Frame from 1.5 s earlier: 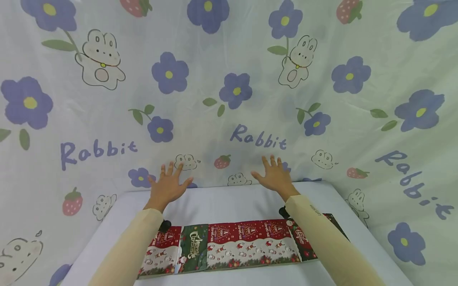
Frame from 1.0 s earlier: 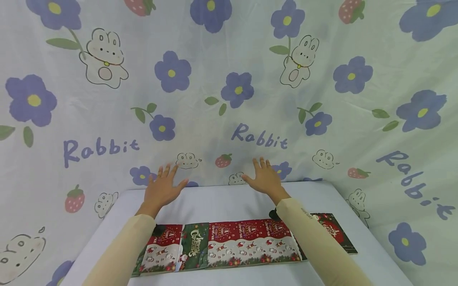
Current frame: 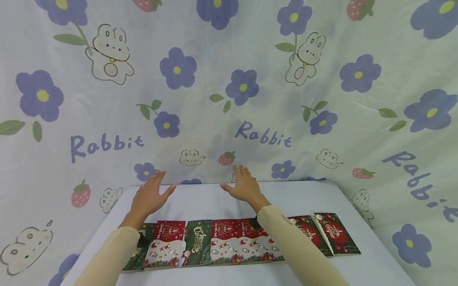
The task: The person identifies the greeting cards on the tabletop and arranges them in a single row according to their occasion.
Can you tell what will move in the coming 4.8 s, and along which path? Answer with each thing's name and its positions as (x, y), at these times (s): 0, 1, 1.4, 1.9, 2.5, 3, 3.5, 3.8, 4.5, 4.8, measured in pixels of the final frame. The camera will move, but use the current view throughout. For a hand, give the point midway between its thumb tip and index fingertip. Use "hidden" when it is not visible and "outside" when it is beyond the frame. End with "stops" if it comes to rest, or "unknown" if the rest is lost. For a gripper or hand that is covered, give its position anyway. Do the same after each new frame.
green Christmas card: (140, 249) (140, 249) (140, 249) (140, 249) (140, 249) (140, 249) (140, 249) (128, 244) stops
left hand: (160, 180) (139, 195) (130, 204) (121, 215) (119, 225) (120, 230) (121, 232) stops
right hand: (220, 176) (194, 190) (181, 198) (167, 209) (151, 223) (140, 232) (133, 237) (132, 238) (133, 242) (134, 243)

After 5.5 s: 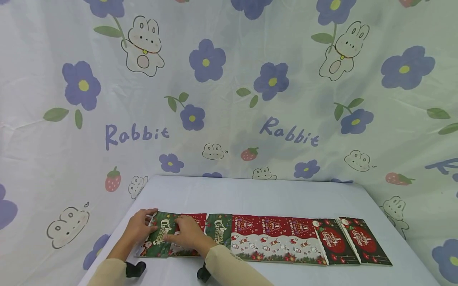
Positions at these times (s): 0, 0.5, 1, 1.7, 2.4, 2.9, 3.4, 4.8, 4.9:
green Christmas card: (158, 234) (156, 234) (156, 234) (156, 235) (156, 234) (156, 234) (159, 230) (170, 217) (170, 216)
left hand: (147, 220) (144, 220) (142, 220) (142, 219) (139, 220) (141, 218) (143, 216) (144, 229) (144, 229)
right hand: (160, 231) (160, 231) (159, 230) (161, 228) (160, 223) (162, 218) (166, 214) (178, 204) (178, 204)

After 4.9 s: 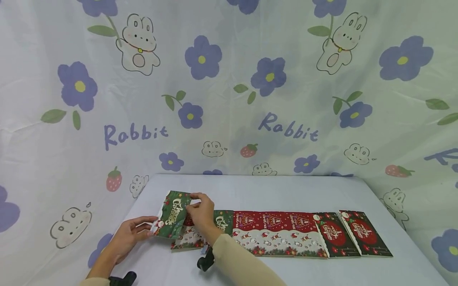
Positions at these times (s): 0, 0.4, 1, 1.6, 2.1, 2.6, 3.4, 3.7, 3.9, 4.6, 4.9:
green Christmas card: (172, 214) (169, 209) (168, 203) (172, 199) (172, 192) (174, 187) (177, 189) stops
left hand: (146, 228) (143, 223) (144, 217) (146, 212) (147, 204) (149, 200) (151, 200) stops
right hand: (179, 203) (174, 207) (166, 218) (170, 215) (171, 205) (173, 200) stops

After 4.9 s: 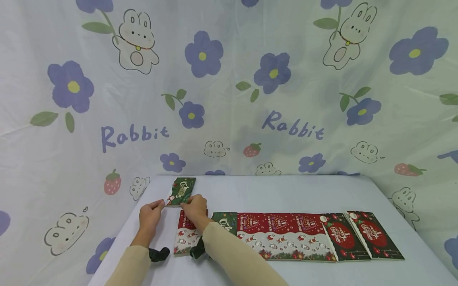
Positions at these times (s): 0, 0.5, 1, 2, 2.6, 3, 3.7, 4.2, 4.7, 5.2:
green Christmas card: (225, 224) (225, 224) (225, 224) (225, 224) (225, 224) (225, 224) (227, 236) stops
left hand: (154, 203) (153, 201) (165, 193) (204, 205) (208, 212) stops
right hand: (175, 204) (176, 203) (179, 196) (223, 199) (229, 211) stops

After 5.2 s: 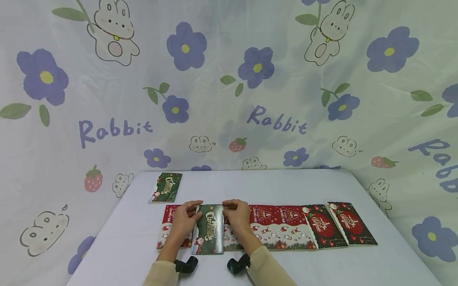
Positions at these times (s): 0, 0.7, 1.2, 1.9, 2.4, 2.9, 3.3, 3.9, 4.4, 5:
green Christmas card: (209, 229) (208, 228) (213, 220) (222, 211) (224, 210) (221, 208) (215, 203) (206, 199) (206, 198) (202, 190)
left hand: (193, 209) (191, 207) (196, 206) (201, 214) (202, 216) (199, 214) (193, 211) (184, 207) (183, 205) (178, 198)
right hand: (215, 209) (213, 208) (220, 201) (230, 196) (233, 194) (228, 195) (217, 202) (209, 210) (209, 210) (204, 202)

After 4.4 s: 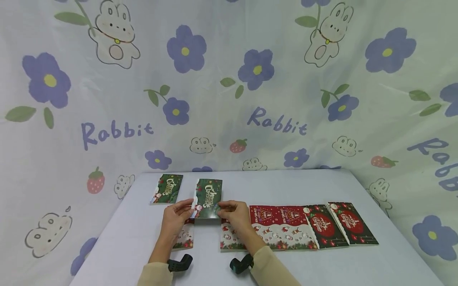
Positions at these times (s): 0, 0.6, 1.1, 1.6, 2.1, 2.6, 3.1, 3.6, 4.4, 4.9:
green Christmas card: (207, 199) (203, 191) (194, 181) (192, 184) (193, 188) stops
left hand: (184, 206) (180, 199) (172, 190) (169, 192) (170, 195) stops
right hand: (210, 210) (205, 203) (196, 192) (193, 194) stops

